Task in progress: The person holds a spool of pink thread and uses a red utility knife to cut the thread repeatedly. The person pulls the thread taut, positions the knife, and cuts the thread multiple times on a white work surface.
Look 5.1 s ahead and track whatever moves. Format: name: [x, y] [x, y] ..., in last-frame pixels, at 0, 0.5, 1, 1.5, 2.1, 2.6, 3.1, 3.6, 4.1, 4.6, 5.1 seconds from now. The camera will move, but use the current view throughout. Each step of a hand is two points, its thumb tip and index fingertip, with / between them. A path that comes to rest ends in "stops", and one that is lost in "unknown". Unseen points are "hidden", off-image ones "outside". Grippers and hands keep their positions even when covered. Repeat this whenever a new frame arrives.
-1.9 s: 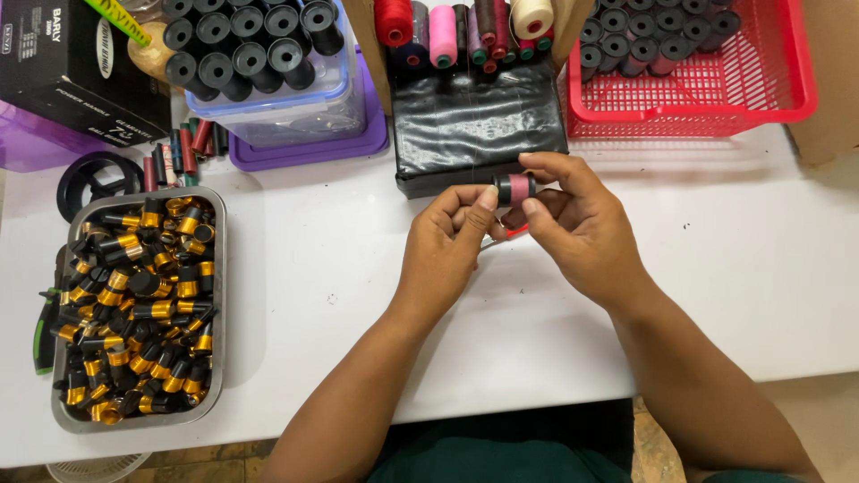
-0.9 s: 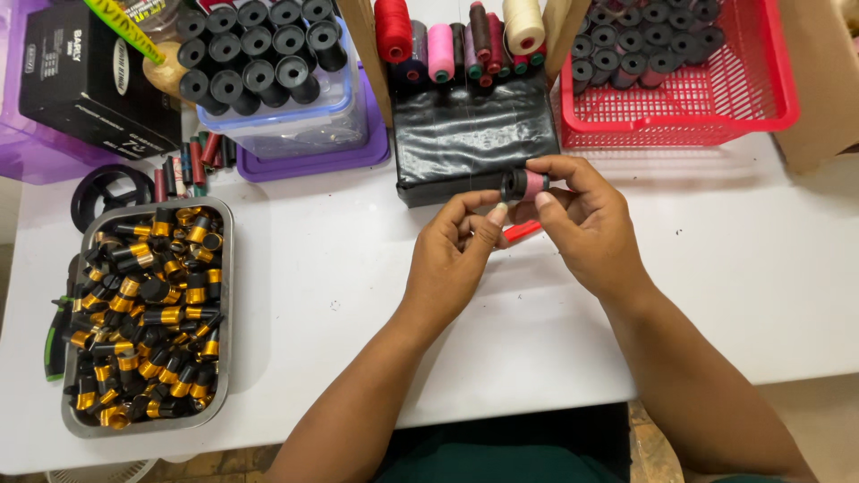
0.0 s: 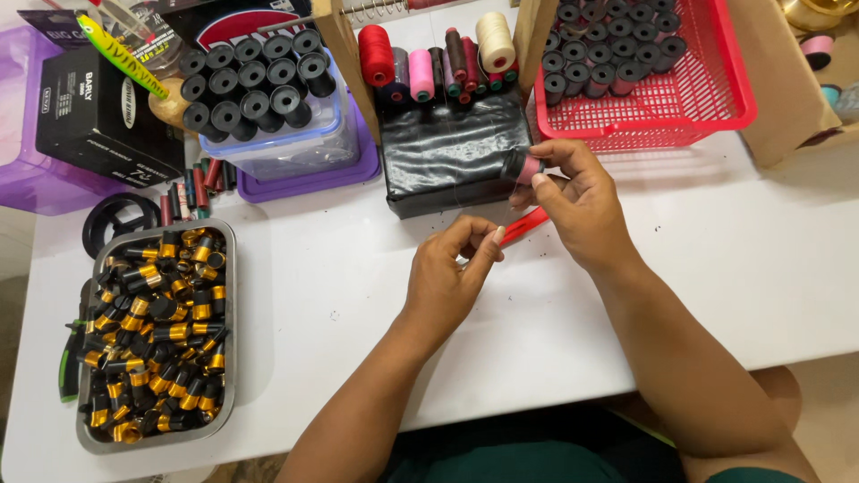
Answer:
black spool with pink thread: [525, 169] [536, 162] [542, 171] [531, 196] [484, 272] [483, 251] [531, 179] [530, 181] [509, 234] [483, 277] [518, 192]
left hand: [503, 234]/[502, 241] [506, 236]/[506, 242] [490, 227]/[489, 231] [473, 216]/[474, 220] [421, 203]/[428, 208] [406, 200]/[414, 202] [465, 235]/[472, 238] [466, 232]/[471, 231] [456, 220]/[462, 212] [372, 198]/[368, 180] [411, 226]/[417, 214]
right hand: [538, 178]/[532, 150] [549, 173]/[549, 141] [553, 186]/[550, 148] [553, 206]/[537, 172] [502, 283]/[479, 256] [497, 262]/[479, 236] [534, 197]/[543, 165] [541, 194]/[542, 165] [527, 239]/[514, 210] [496, 288]/[472, 267] [517, 210]/[523, 184]

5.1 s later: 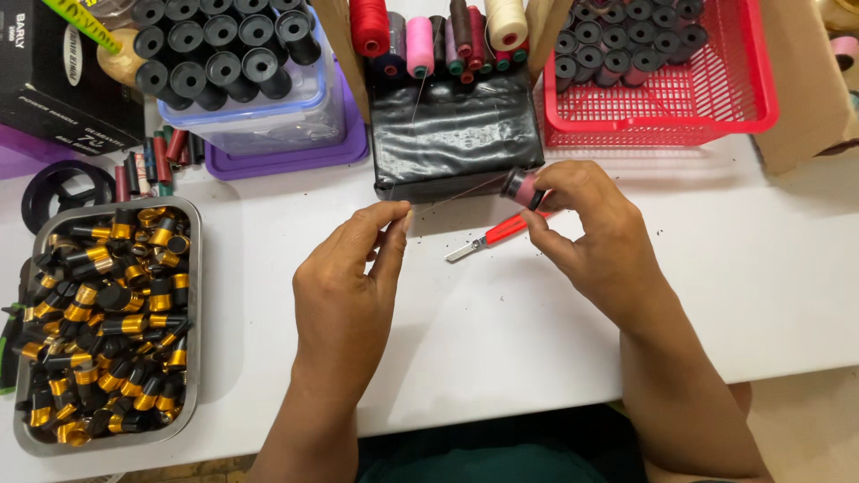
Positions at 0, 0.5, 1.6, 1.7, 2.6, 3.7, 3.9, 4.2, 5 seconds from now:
black spool with pink thread: [523, 190] [551, 169] [530, 219] [525, 231] [494, 219] [560, 161] [560, 158] [557, 165] [513, 215]
left hand: [402, 225]/[409, 211] [431, 232]/[436, 220] [469, 232]/[478, 220] [468, 233]/[478, 218] [392, 219]/[395, 212] [447, 236]/[453, 229] [446, 235]/[450, 227] [456, 239]/[460, 232] [457, 229]/[465, 223]
right hand: [521, 210]/[530, 182] [544, 188]/[573, 170] [558, 217]/[543, 199] [554, 233]/[536, 214] [495, 243]/[505, 212] [566, 184]/[580, 154] [560, 187]/[586, 148] [559, 188]/[578, 150] [548, 206]/[512, 215]

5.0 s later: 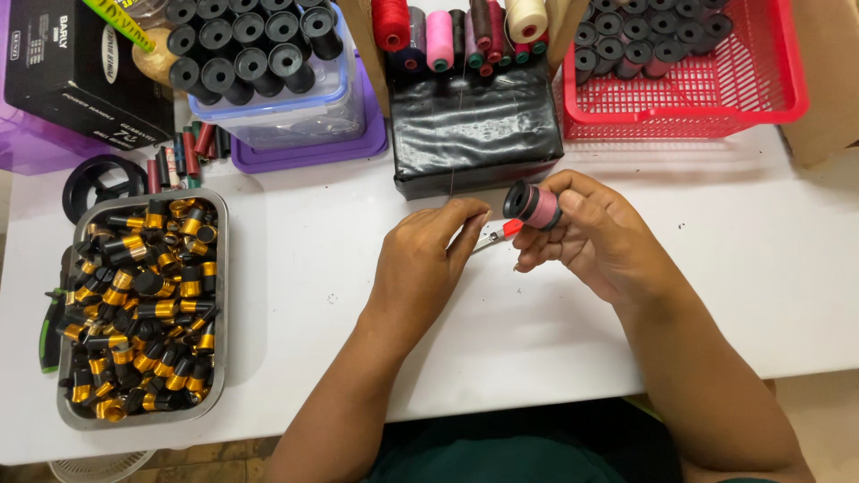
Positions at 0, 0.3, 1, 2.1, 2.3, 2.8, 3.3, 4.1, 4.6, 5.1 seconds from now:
black spool with pink thread: [533, 205] [512, 285] [531, 189] [585, 149] [579, 160] [551, 195] [512, 296] [529, 183] [558, 165] [564, 166]
left hand: [477, 219]/[485, 214] [459, 206]/[466, 194] [399, 200]/[402, 194] [443, 217]/[447, 208] [447, 217]/[453, 208] [451, 218]/[460, 208] [444, 215]/[456, 201] [405, 214]/[408, 206] [424, 222]/[430, 217] [435, 221]/[440, 214]
right hand: [568, 196]/[531, 205] [533, 289]/[511, 265] [532, 213]/[528, 175] [583, 178]/[614, 143] [595, 178]/[604, 148] [587, 201]/[555, 190] [537, 298]/[511, 275] [534, 206]/[540, 179] [553, 185]/[574, 164] [572, 194]/[594, 160]

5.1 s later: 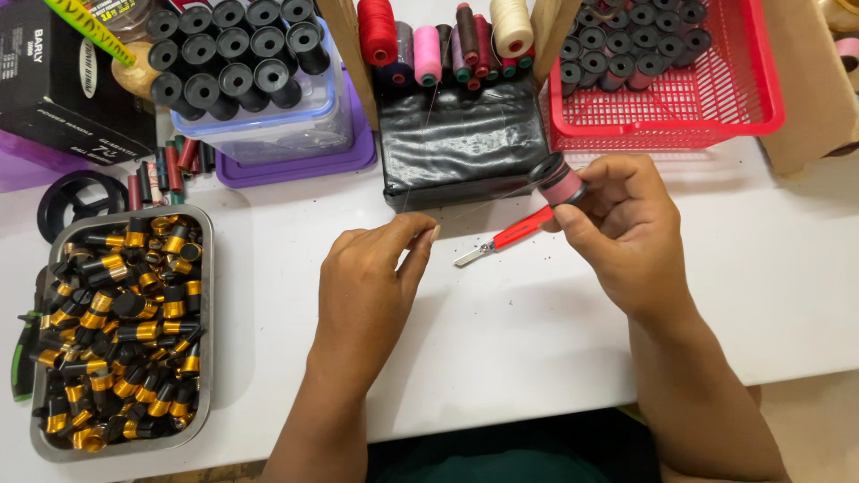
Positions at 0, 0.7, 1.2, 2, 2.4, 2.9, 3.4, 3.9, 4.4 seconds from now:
black spool with pink thread: [557, 181] [521, 226] [501, 309] [510, 203] [527, 187] [541, 179] [534, 188] [541, 180] [524, 204]
left hand: [428, 237]/[434, 230] [442, 238]/[450, 233] [445, 246]/[453, 228] [390, 223]/[395, 217] [397, 229]/[403, 224] [425, 234]/[431, 227] [435, 234]/[443, 226] [437, 234]/[444, 226] [446, 237]/[454, 229]
right hand: [565, 208]/[586, 175] [558, 233]/[525, 220] [529, 311]/[501, 289] [524, 224]/[515, 194] [536, 210]/[532, 184] [540, 200]/[556, 174] [544, 208]/[553, 180] [549, 201]/[563, 173] [555, 211]/[534, 194]

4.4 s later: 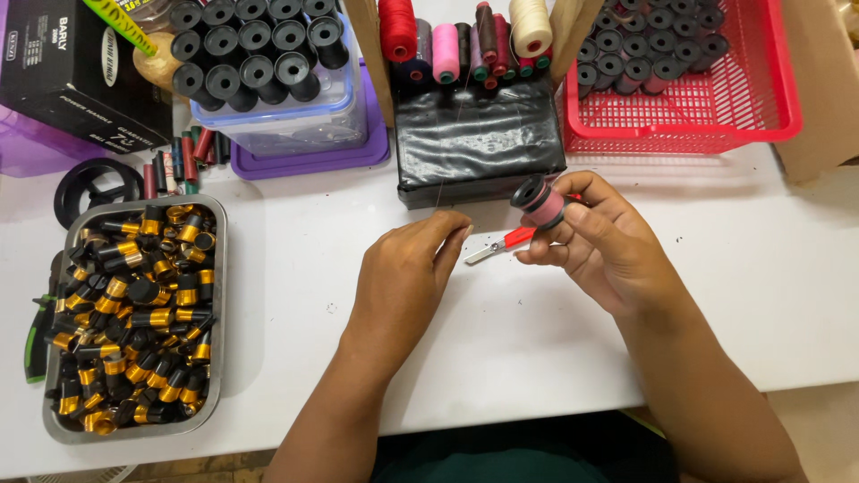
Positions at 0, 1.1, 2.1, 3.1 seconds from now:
black spool with pink thread: [541, 203] [500, 332] [558, 182] [577, 173]
left hand: [461, 233]/[470, 226] [414, 220]/[420, 202] [432, 231]/[433, 229] [464, 243]/[470, 236]
right hand: [572, 210]/[551, 194] [519, 331]/[498, 321] [559, 203]/[569, 180] [582, 196]/[598, 163]

